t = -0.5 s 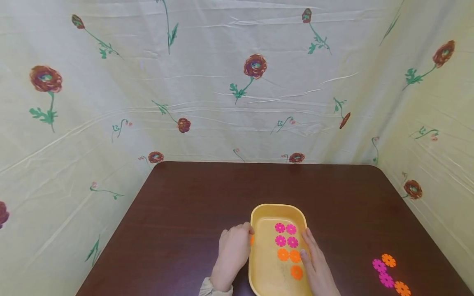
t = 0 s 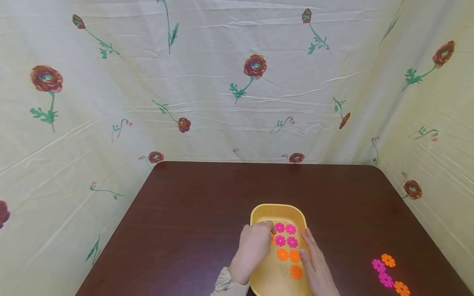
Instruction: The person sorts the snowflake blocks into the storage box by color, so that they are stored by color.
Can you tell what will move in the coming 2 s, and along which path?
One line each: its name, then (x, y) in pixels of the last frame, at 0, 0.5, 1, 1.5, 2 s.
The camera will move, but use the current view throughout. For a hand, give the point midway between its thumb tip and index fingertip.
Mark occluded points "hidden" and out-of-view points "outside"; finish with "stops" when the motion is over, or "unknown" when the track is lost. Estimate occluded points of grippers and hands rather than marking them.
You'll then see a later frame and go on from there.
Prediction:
orange snowflake block: (272, 239) (288, 253) hidden hidden hidden
left hand: (264, 234) (279, 248) (282, 259) (284, 263) unknown

